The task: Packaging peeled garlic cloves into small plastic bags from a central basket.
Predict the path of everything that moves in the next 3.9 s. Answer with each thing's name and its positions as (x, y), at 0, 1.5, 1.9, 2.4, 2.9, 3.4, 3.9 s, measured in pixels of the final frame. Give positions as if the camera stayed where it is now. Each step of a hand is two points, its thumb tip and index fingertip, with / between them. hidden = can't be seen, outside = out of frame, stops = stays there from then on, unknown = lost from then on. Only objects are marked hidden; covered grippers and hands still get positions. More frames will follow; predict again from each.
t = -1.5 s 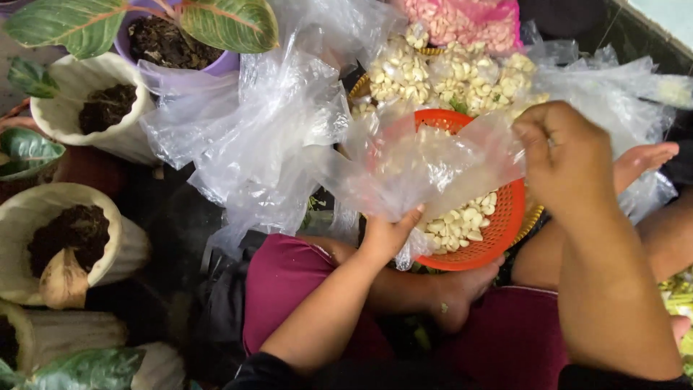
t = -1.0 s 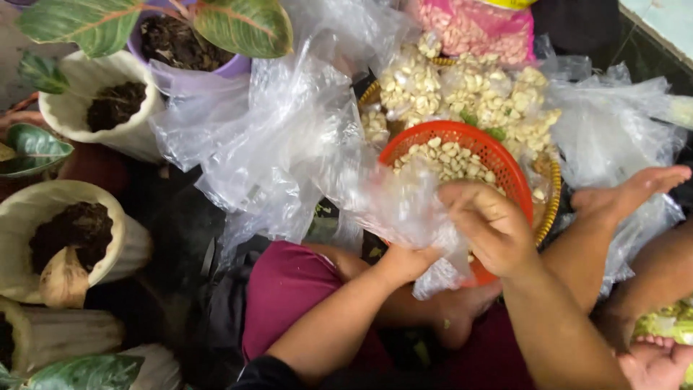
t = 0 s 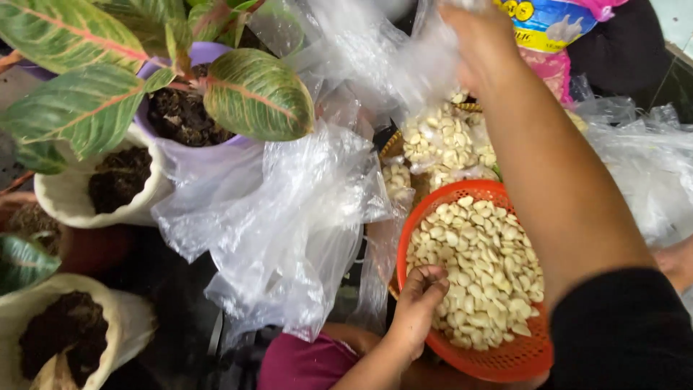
bunch of empty clear plastic bags: (395, 60) (370, 67) stops
small clear garlic bag: hidden outside (489, 344) (503, 346) (505, 339) (622, 331) (631, 299)
left hand: (443, 285)/(444, 271) (505, 382)/(516, 378) (463, 305)/(493, 314) (471, 315)/(507, 326) (470, 314)/(501, 322) (446, 308)/(452, 298) (471, 322)/(456, 291)
right hand: (460, 49)/(466, 42) (614, 295)/(603, 285) outside/(505, 384) (542, 369)/(541, 367) (539, 353)/(541, 356) outside outside

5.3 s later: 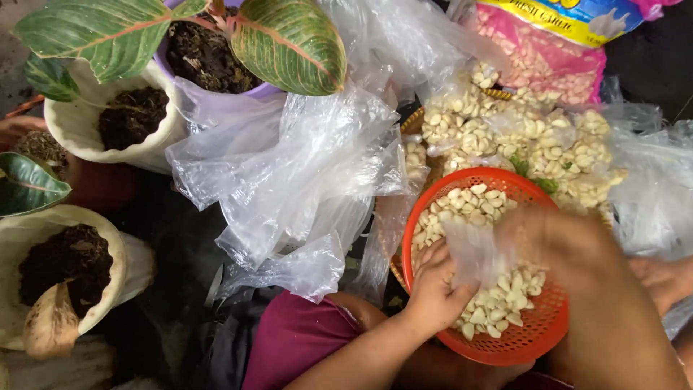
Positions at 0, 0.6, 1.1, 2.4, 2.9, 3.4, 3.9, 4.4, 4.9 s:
small clear garlic bag: (476, 249) (436, 187) (493, 218) (430, 231) (418, 228) (419, 230) (465, 249) (411, 251) (409, 246)
small clear garlic bag: hidden (458, 141) (500, 261) (651, 293) outside (631, 214) (549, 297) hidden hidden
small clear garlic bag: (414, 159) (414, 159) (414, 159) (414, 159) (414, 159) (414, 159) (414, 159) (414, 159) (429, 170)
left hand: (478, 285)/(480, 258) (435, 249)/(432, 224) (501, 287)/(474, 245) (449, 267)/(450, 252) (445, 262)/(445, 250) (443, 265)/(442, 251) (512, 313)/(468, 247) (434, 245)/(421, 236) (430, 242)/(425, 238)
right hand: (521, 241)/(509, 233) (450, 148)/(449, 143) (528, 246)/(525, 246) outside outside outside (639, 309)/(627, 317) (442, 154)/(442, 145) (436, 153)/(431, 152)

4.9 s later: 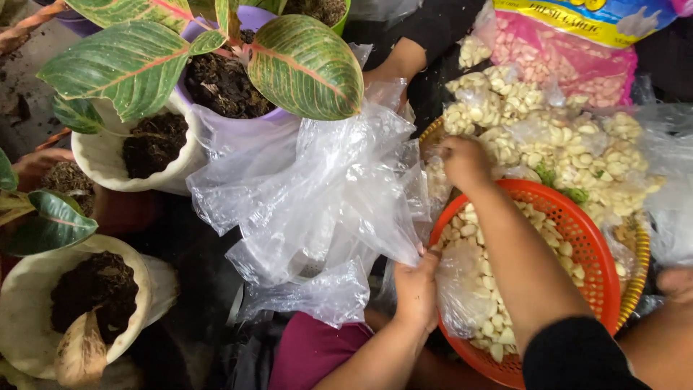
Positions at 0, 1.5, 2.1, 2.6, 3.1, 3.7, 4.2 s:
small clear garlic bag: (417, 251) (453, 278) (451, 272) (440, 266) (407, 259) (419, 285) (462, 268)
small clear garlic bag: (437, 173) (518, 358) (686, 366) outside outside (498, 320) hidden
left hand: (439, 247)/(433, 243) (481, 292)/(506, 307) (482, 300)/(488, 292) (471, 287)/(475, 291) (423, 258)/(433, 250) (490, 306)/(481, 278) (489, 281)/(491, 267)
right hand: (445, 157)/(440, 155) (546, 364)/(545, 355) outside outside outside (543, 317)/(519, 299) (541, 150)/(540, 138)

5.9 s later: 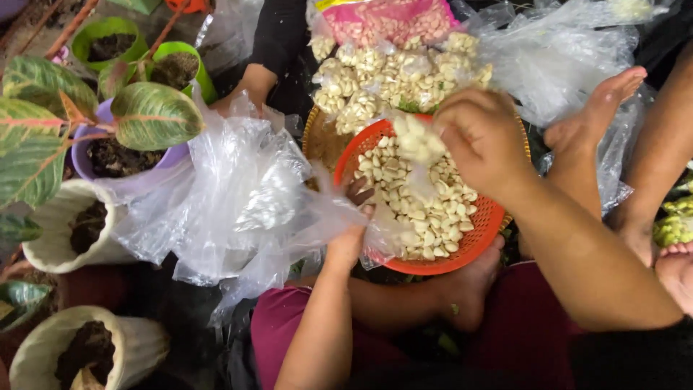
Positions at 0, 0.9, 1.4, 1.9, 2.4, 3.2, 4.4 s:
small clear garlic bag: (341, 217) (344, 215) (339, 204) (346, 196) (356, 201) (356, 236) (331, 196)
small clear garlic bag: (418, 141) (422, 118) hidden hidden hidden hidden hidden
small clear garlic bag: hidden hidden (427, 81) (423, 86) (409, 233) (423, 227) (459, 99)
left hand: (346, 198)/(347, 174) (373, 207)/(351, 175) (362, 190)/(359, 184) (357, 186)/(365, 178) (374, 211)/(373, 213) (393, 253)/(397, 247) (349, 204)/(351, 194)
right hand: (439, 122)/(440, 129) (453, 96)/(452, 86) (418, 95)/(425, 78) (414, 113)/(408, 108) (413, 229)/(409, 237) (427, 198)/(429, 198) (511, 49)/(498, 44)

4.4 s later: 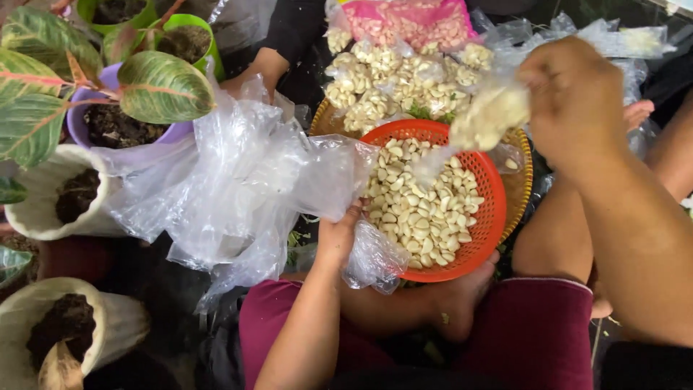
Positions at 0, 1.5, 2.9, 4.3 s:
small clear garlic bag: (338, 195) (337, 235) (258, 11) (219, 16)
small clear garlic bag: (489, 114) (425, 184) hidden hidden
left hand: (355, 205)/(358, 194) (393, 224)/(377, 207) (345, 203)/(327, 190) (438, 271)/(425, 247)
right hand: (550, 71)/(539, 64) (346, 209)/(338, 200) outside (439, 251)/(429, 250)

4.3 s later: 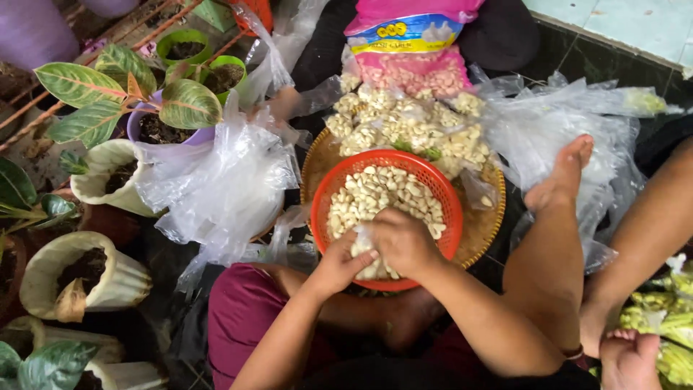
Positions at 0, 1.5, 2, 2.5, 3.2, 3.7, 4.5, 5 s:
small clear garlic bag: (370, 255) (400, 210) (403, 191) (335, 218) (310, 190) (313, 191) (324, 180) (308, 182)
small clear garlic bag: hidden hidden hidden hidden (470, 159) (462, 139) (360, 215) (354, 211)
left hand: (377, 257)/(372, 237) (332, 246)/(352, 253) (332, 245)/(344, 243) (369, 215)/(354, 196) (321, 188)/(325, 185) (322, 191)/(328, 188) (346, 201)/(368, 209) (355, 205)/(361, 199)
right hand: (374, 235)/(366, 233) (424, 173)/(420, 176) (433, 145)/(422, 144) (381, 189)/(372, 175) (473, 208)/(477, 204) (448, 147)/(442, 134) (356, 223)/(352, 222) (351, 272)/(349, 274)

